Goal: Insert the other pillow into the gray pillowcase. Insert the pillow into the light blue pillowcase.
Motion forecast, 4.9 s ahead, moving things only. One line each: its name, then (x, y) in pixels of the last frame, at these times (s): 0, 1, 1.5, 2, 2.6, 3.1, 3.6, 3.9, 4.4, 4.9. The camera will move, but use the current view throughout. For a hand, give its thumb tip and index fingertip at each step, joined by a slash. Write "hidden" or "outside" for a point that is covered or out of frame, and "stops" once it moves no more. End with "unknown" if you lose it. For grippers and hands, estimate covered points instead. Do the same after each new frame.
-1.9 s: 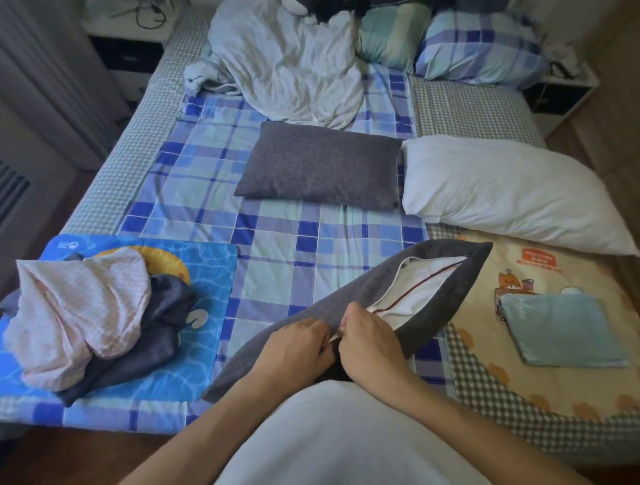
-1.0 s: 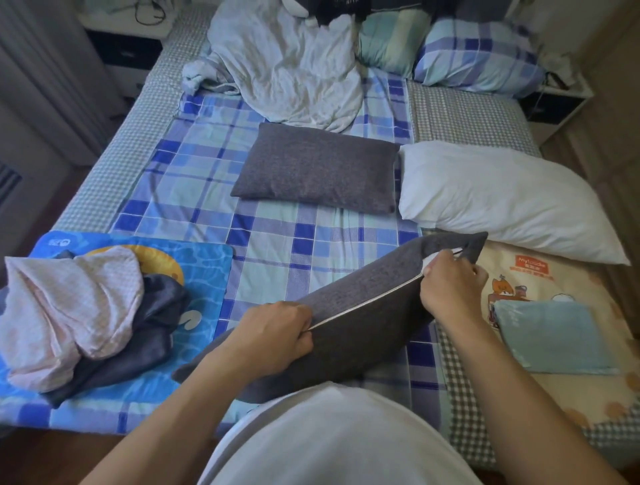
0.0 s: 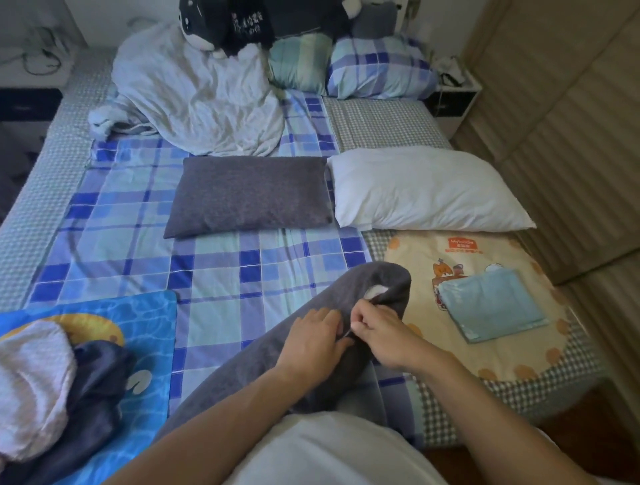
gray pillow in zippered pillowcase: (305, 345) (304, 357) (278, 238) (258, 185) (248, 180) (252, 187) (244, 193) (254, 196) (248, 213) (247, 214)
white pillow: (425, 190) (425, 190) (425, 190) (425, 190) (425, 190) (425, 190) (466, 184) (468, 275) (442, 303) (417, 308)
left hand: (354, 333)/(341, 334) (269, 402)/(260, 351) (174, 208)/(175, 208) (212, 227)/(205, 194) (273, 207)/(271, 174) (317, 206)/(311, 177) (315, 217)/(305, 197) (312, 236)/(323, 236) (297, 236)/(286, 212) (318, 296)/(295, 295)
right hand: (353, 319)/(355, 327) (363, 334)/(347, 289) (356, 179)/(351, 181) (305, 210)/(299, 192) (329, 199)/(329, 179) (413, 211)/(409, 219) (490, 173)/(490, 173) (465, 302)/(465, 301) (409, 263)/(420, 247) (405, 263)/(414, 271)

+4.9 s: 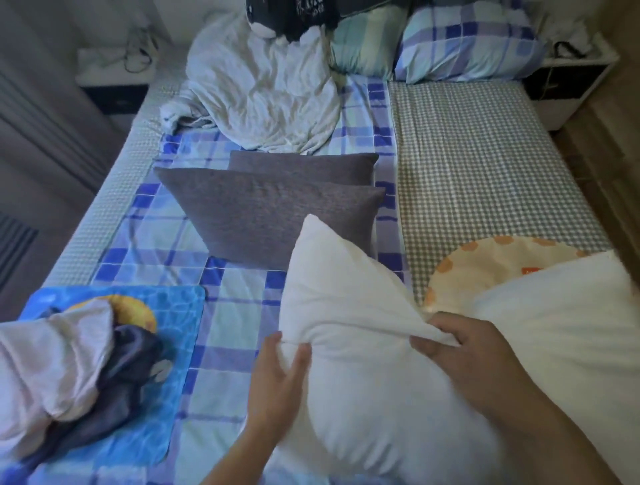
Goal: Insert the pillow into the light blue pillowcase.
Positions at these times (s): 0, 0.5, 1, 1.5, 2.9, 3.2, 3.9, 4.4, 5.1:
white pillow: (440, 375) (295, 359) (304, 356) (294, 365) stops
light blue pillowcase: (565, 365) (565, 365) (564, 367) (561, 378) (289, 387) (326, 362) (304, 393) (293, 393) (367, 367)
left hand: (306, 344)/(286, 334) (253, 375)/(246, 342) (382, 395)/(377, 358) (497, 396)/(504, 381) (208, 378)/(229, 366) (249, 359)/(275, 355) (271, 463)/(326, 403) (255, 352)/(255, 373) (293, 369)/(266, 304)
right hand: (408, 336)/(418, 352) (354, 375)/(364, 342) (531, 405)/(532, 415) (620, 379)/(631, 360) (229, 360)/(220, 349) (275, 333)/(269, 304) (302, 375)/(290, 384) (323, 375)/(296, 371) (476, 312)/(449, 307)

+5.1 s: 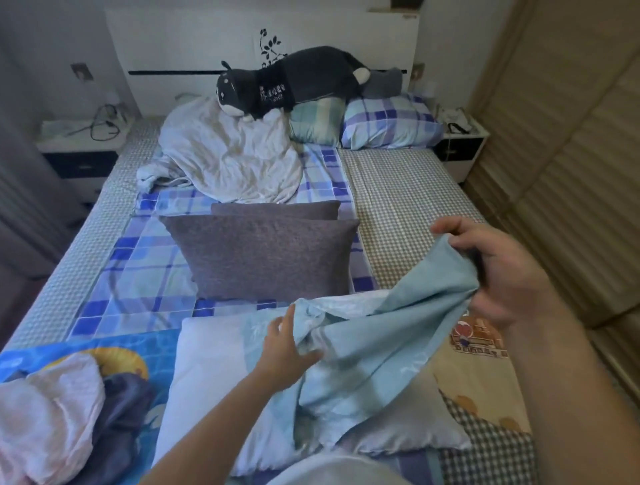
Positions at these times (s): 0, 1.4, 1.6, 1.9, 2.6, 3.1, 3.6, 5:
white pillow: (300, 380) (300, 380) (300, 380) (300, 380) (300, 380) (363, 376) (357, 379) (374, 379)
light blue pillowcase: (370, 350) (435, 211) (406, 193) (276, 270) (288, 361) (308, 339) (320, 347) (219, 349)
left hand: (321, 349)/(290, 305) (283, 269)/(276, 279) (340, 323)/(342, 333) (332, 450)/(334, 453) (270, 412)/(255, 370) (320, 363)/(328, 351) (286, 353)/(292, 352) (212, 351)/(213, 362)
right hand: (444, 242)/(434, 233) (563, 48)/(561, 41) outside (121, 294)/(117, 276) (385, 353)/(409, 366) (423, 350)/(415, 354) (417, 373)/(415, 374) (358, 332)/(362, 307)

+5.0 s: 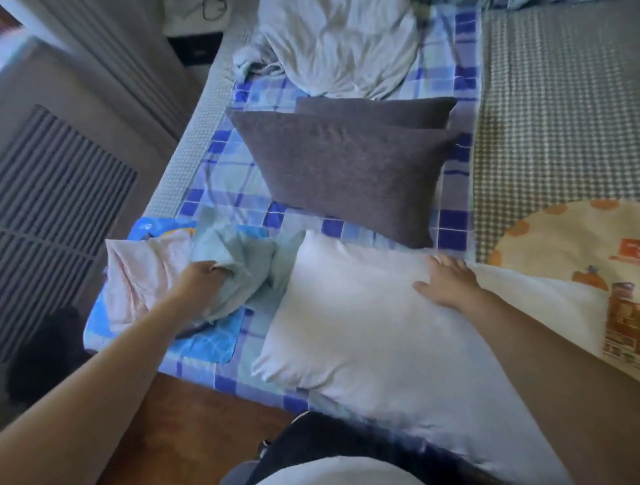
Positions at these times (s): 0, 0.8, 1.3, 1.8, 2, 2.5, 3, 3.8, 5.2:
white pillow: (420, 335) (392, 330) (400, 348) (454, 336) stops
light blue pillowcase: (238, 268) (236, 277) (233, 277) (240, 289) (317, 307) (343, 315) (372, 354) (291, 377) (220, 314)
left hand: (228, 270)/(233, 279) (228, 278)/(234, 280) (223, 271)/(227, 280) (300, 336)/(286, 357) (370, 415)/(396, 391) (345, 335)/(319, 335) (334, 372)/(330, 386) (176, 347)/(184, 359) (146, 230)/(150, 222)
right hand: (413, 282)/(430, 253) (435, 277)/(421, 275) (370, 387)/(364, 383) (322, 268)/(313, 286) (388, 318)/(380, 320) (398, 316)/(428, 291) (568, 418)/(591, 415) (342, 306)/(320, 292) (268, 276)/(249, 238)

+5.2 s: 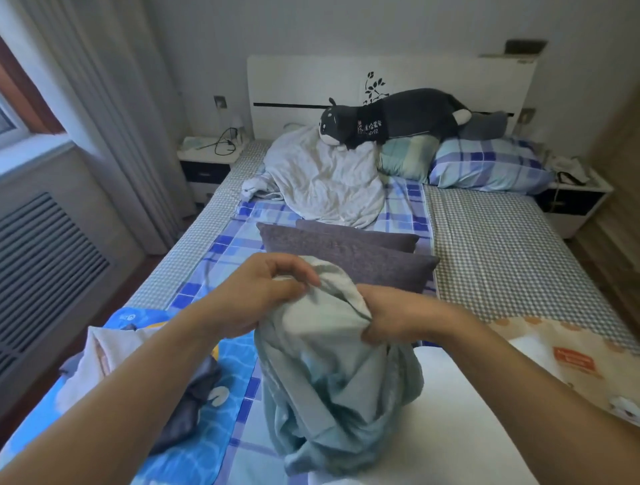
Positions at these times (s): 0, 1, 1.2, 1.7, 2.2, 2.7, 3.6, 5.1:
light blue pillowcase: (335, 365) (340, 325) (351, 335) (353, 336) (363, 332) (362, 331) (353, 344) (207, 285)
left hand: (304, 293)/(316, 287) (325, 252)/(345, 239) (338, 258)/(357, 238) (335, 266)/(345, 276) (332, 274)/(340, 278) (339, 272)/(350, 280) (344, 277)/(340, 273) (208, 234)/(214, 218)
right hand: (361, 339)/(338, 311) (361, 284)/(377, 267) (380, 281)/(376, 279) (372, 302)/(374, 285) (382, 273)/(377, 275) (388, 287)/(382, 276) (369, 288)/(362, 268) (224, 237)/(221, 232)

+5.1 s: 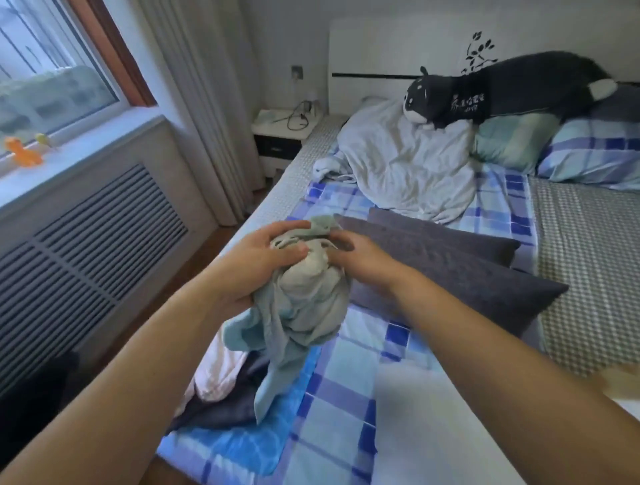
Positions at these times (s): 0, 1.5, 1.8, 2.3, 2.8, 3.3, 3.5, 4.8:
white pillow: (470, 430) outside outside outside outside outside outside outside
light blue pillowcase: (295, 305) (482, 459) outside outside outside outside outside (526, 470)
left hand: (303, 251)/(309, 229) (483, 467)/(495, 426) outside outside/(528, 453) outside outside outside outside
right hand: (315, 248)/(311, 240) (505, 469)/(491, 458) outside/(517, 476) outside outside/(522, 447) (538, 429)/(537, 439) outside outside

